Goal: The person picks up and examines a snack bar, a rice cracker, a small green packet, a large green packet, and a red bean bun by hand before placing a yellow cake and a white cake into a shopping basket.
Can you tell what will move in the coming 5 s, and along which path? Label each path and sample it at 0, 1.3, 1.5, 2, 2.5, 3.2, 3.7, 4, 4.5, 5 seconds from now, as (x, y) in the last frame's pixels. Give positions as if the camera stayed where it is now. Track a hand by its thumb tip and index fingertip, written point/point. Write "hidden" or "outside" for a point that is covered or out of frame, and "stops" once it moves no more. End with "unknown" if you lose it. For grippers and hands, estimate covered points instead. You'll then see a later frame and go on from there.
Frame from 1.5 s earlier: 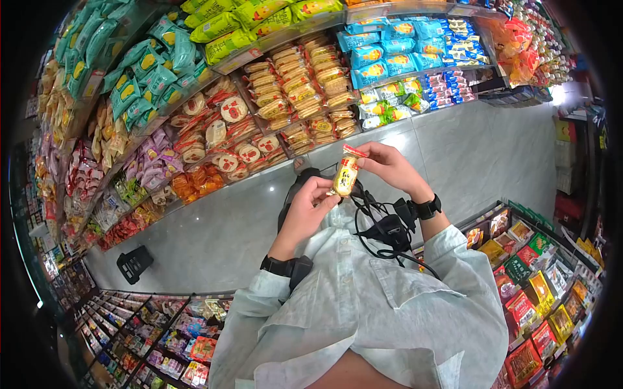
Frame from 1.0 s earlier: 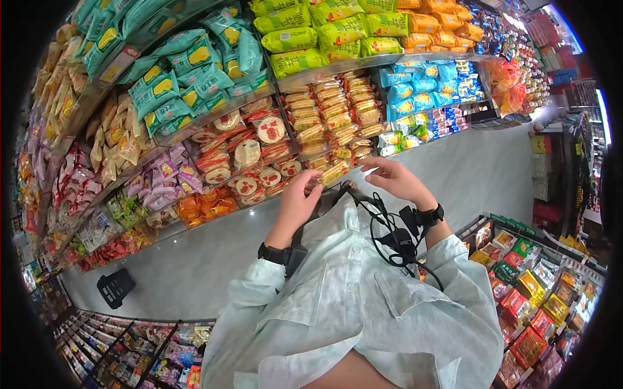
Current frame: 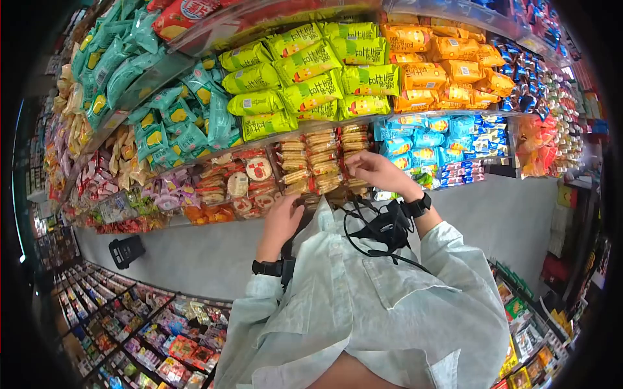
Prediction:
small yellow rice cracker packet with red ends: (327, 182) (302, 220) (299, 220) (320, 184) (321, 159) (325, 158) (327, 158) (326, 160) (329, 169) (329, 169)
left hand: (301, 208)/(296, 197) (274, 230)/(281, 230) (271, 223)/(280, 228) (307, 195)/(301, 181) (318, 168)/(313, 153) (319, 172)/(319, 155) (327, 182)/(333, 158) (330, 183)/(334, 160) (330, 193)/(325, 174) (292, 267)/(293, 264)
right hand: (353, 173)/(348, 163) (303, 244)/(299, 220) (300, 243)/(297, 220) (338, 199)/(334, 172) (349, 177)/(343, 152) (365, 180)/(363, 165) (378, 241)/(381, 227) (380, 256)/(382, 242) (413, 240)/(413, 228) (381, 246)/(378, 237)

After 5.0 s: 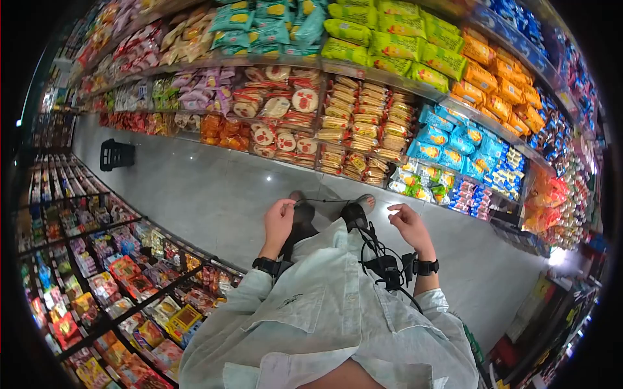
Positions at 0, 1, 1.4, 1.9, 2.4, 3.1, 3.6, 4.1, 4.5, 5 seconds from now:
flat green packet with dark brown label: hidden hidden hidden hidden hidden (172, 91) (135, 116) (117, 168) (121, 191) (146, 223)
left hand: (292, 205)/(294, 203) (206, 236)/(206, 232) (171, 225)/(171, 222) (152, 193)/(154, 191) (130, 170)/(132, 168) (123, 149)/(125, 146) (115, 130)/(118, 118) (107, 176)/(110, 164) (110, 187)/(114, 185) (133, 219)/(138, 218)
right hand: (390, 218)/(389, 210) (229, 204)/(230, 195) (177, 163)/(177, 158) (159, 136)/(162, 132) (143, 131)/(149, 127) (162, 92)/(168, 91) (126, 120)/(128, 119) (107, 174)/(109, 173) (111, 197)/(112, 197) (138, 233)/(141, 229)

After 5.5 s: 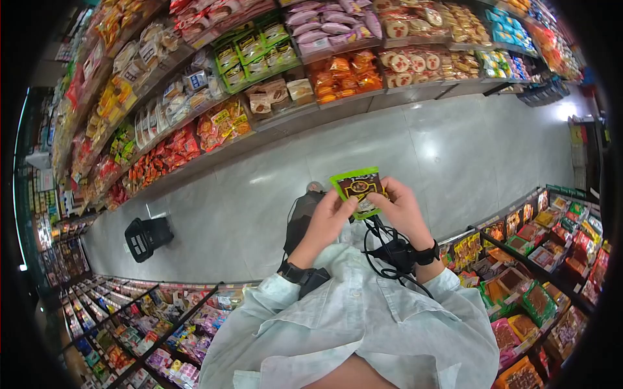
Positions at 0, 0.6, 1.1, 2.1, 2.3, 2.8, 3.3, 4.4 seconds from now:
flat green packet with dark brown label: (361, 192) (267, 144) (247, 104) (230, 70) (230, 70) (230, 70) hidden hidden
left hand: (354, 199)/(356, 187) (247, 169)/(245, 167) (231, 117)/(232, 125) (212, 126)/(212, 125) (196, 158)/(198, 156) (165, 210)/(169, 207) (151, 223)/(154, 223) (101, 184)/(103, 176)
right hand: (369, 196)/(372, 195) (262, 157)/(265, 151) (242, 104)/(248, 102) (217, 79)/(223, 78) (200, 111)/(205, 108) (151, 170)/(154, 168) (126, 174)/(128, 171) (98, 179)/(97, 178)

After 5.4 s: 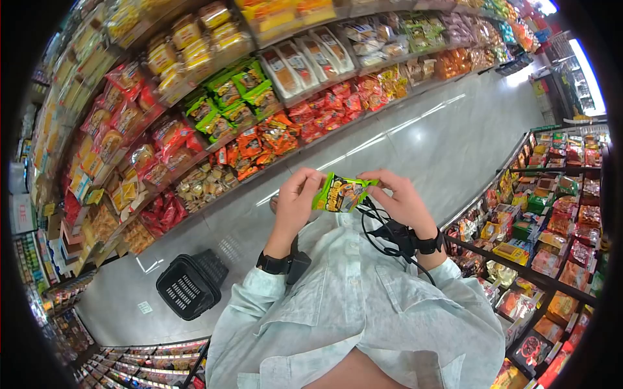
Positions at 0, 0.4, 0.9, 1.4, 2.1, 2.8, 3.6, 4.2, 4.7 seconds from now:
bright green snack bag with orange print: (343, 194) (403, 208) (402, 211) (348, 210) (250, 172) (231, 93) (226, 90) stops
red bean bun in pink-red wrapper: (171, 134) (171, 134) (171, 134) (171, 134) (171, 134) (171, 134) (171, 134) (175, 137) (235, 181)
left hand: (317, 177)/(322, 179) (394, 196)/(389, 200) (394, 197)/(386, 202) (333, 224)/(332, 220) (242, 189)/(237, 174) (224, 99)/(207, 104) (188, 180)/(193, 178) (165, 149)/(169, 151) (217, 214)/(218, 208)
right hand: (372, 191)/(362, 178) (433, 200)/(429, 187) (431, 210)/(430, 191) (372, 215)/(370, 195) (260, 182)/(261, 172) (241, 93)/(238, 80) (218, 182)/(220, 170) (228, 207)/(233, 194) (271, 207)/(272, 187)

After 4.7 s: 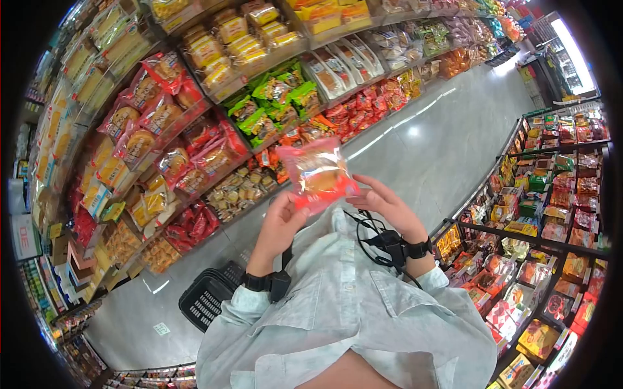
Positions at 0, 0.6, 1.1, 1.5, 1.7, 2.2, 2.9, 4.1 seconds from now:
red bean bun in pink-red wrapper: (317, 175) (343, 256) (305, 322) (307, 343) (319, 343) (388, 331) (425, 320) (257, 250)
left hand: (307, 209)/(306, 203) (357, 274)/(329, 255) (314, 342)/(296, 327) (314, 365)/(299, 350) (328, 363)/(313, 351) (386, 346)/(382, 329) (425, 336)/(423, 317) (246, 271)/(242, 253)
right hand: (366, 195)/(355, 179) (369, 260)/(353, 240) (322, 334)/(308, 317) (321, 356)/(311, 341) (334, 353)/(325, 343) (414, 339)/(391, 321) (446, 332)/(422, 313) (256, 251)/(254, 230)

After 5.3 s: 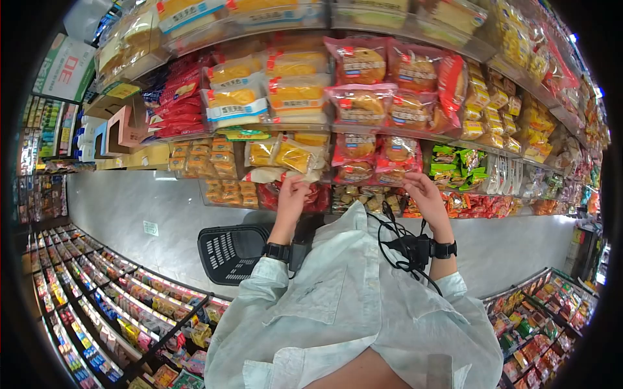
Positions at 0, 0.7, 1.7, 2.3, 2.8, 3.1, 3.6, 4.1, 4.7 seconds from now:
yellow cake in clear and cream wrapper: (295, 156) (295, 156) (383, 285) (391, 305) (376, 287) (346, 244) (302, 155) stops
left hand: (305, 185)/(303, 177) (280, 163)/(276, 152) (368, 317)/(371, 299) (394, 321)/(396, 318) (359, 299)/(361, 301) (318, 256)/(323, 252) (272, 197)/(268, 176) (319, 224)/(322, 215) (405, 303)/(408, 292)
right hand: (407, 187)/(406, 176) (371, 265)/(376, 254) (405, 308)/(404, 294) (421, 330)/(416, 325) (404, 307)/(398, 305) (362, 270)/(364, 255) (324, 215)/(328, 199) (368, 268)/(371, 254) (421, 315)/(425, 304)

